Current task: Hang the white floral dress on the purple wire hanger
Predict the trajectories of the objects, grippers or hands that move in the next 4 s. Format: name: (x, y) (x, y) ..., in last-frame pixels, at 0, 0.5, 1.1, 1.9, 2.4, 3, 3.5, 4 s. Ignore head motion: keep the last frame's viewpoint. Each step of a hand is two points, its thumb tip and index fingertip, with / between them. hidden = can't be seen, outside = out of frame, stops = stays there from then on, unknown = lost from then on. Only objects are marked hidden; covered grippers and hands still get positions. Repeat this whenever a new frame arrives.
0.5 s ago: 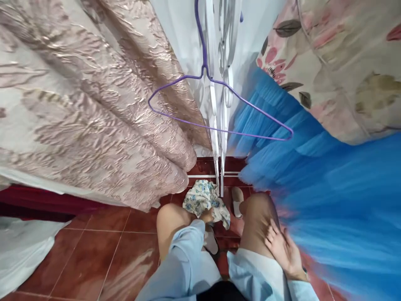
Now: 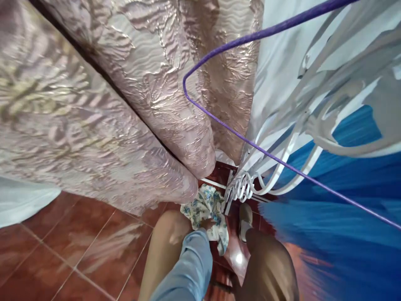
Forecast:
white floral dress: (207, 218) (206, 216) outside hidden outside outside outside (276, 226)

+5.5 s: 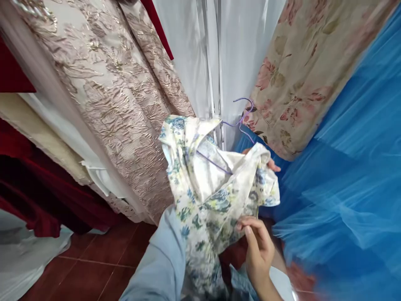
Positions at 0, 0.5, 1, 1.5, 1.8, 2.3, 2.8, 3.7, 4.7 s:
white floral dress: hidden hidden (222, 188) (229, 188) (227, 189) (225, 189) (222, 181) stops
right hand: (247, 227)/(242, 226) (243, 229)/(239, 228) (231, 210)/(230, 204) (240, 219)/(236, 212) (234, 219)/(231, 210) (230, 218)/(229, 209) (221, 214)/(224, 220) (218, 148)/(219, 158) (221, 153)/(223, 160)

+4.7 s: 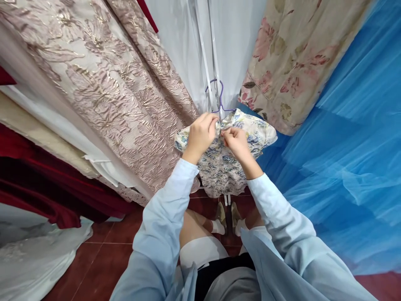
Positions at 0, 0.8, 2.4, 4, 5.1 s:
white floral dress: (224, 159) (235, 165) (227, 164) (233, 162) hidden
purple wire hanger: (222, 114) (222, 114) (222, 114) (235, 107) hidden
left hand: (216, 119)/(219, 121) (200, 158)/(203, 159) (175, 157)/(176, 152) (219, 108)/(221, 107) unknown
right hand: (222, 134)/(224, 140) (224, 173)/(227, 162) (247, 132)/(245, 131) (266, 132)/(251, 137) (243, 220)/(232, 220)

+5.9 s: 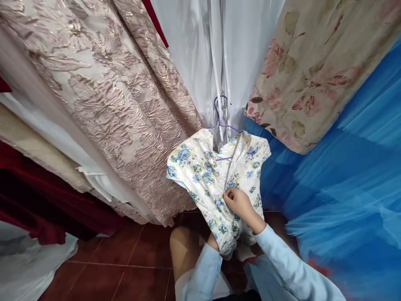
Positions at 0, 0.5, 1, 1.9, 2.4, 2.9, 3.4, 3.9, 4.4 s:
white floral dress: (221, 184) (224, 172) (225, 177) (226, 175) (223, 174) (221, 179) (233, 217) (254, 203) (236, 192)
right hand: (226, 195)/(228, 199) (230, 203)/(231, 207) (224, 141)/(225, 143) (221, 147)/(223, 150) (225, 171)/(225, 172) (212, 186)/(212, 176) (230, 199)/(237, 205) (275, 154)/(270, 155) (238, 135)/(245, 144)

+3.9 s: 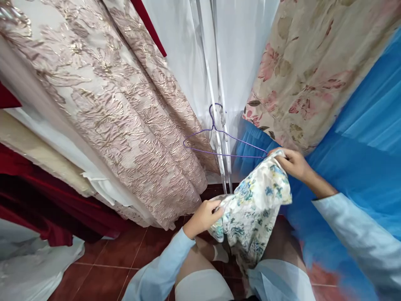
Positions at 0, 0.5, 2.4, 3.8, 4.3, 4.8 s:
white floral dress: (252, 209) (234, 197) (238, 190) hidden hidden (226, 184)
left hand: (225, 207)/(215, 215) (201, 191)/(197, 202) (191, 149)/(193, 147) unknown
right hand: (273, 158)/(268, 159) (235, 140)/(243, 148) (275, 129)/(268, 123) (238, 294)/(226, 279) (251, 244)/(243, 232) (222, 206)/(224, 207)

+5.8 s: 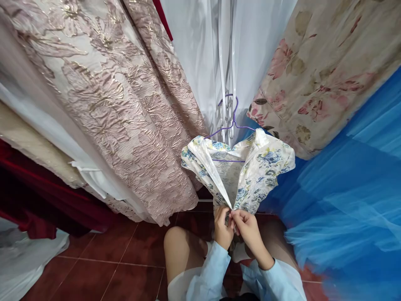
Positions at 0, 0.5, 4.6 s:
left hand: (234, 215)/(235, 214) (242, 224)/(245, 226) (201, 121)/(200, 114)
right hand: (231, 210)/(232, 223) (230, 136)/(228, 145) unknown

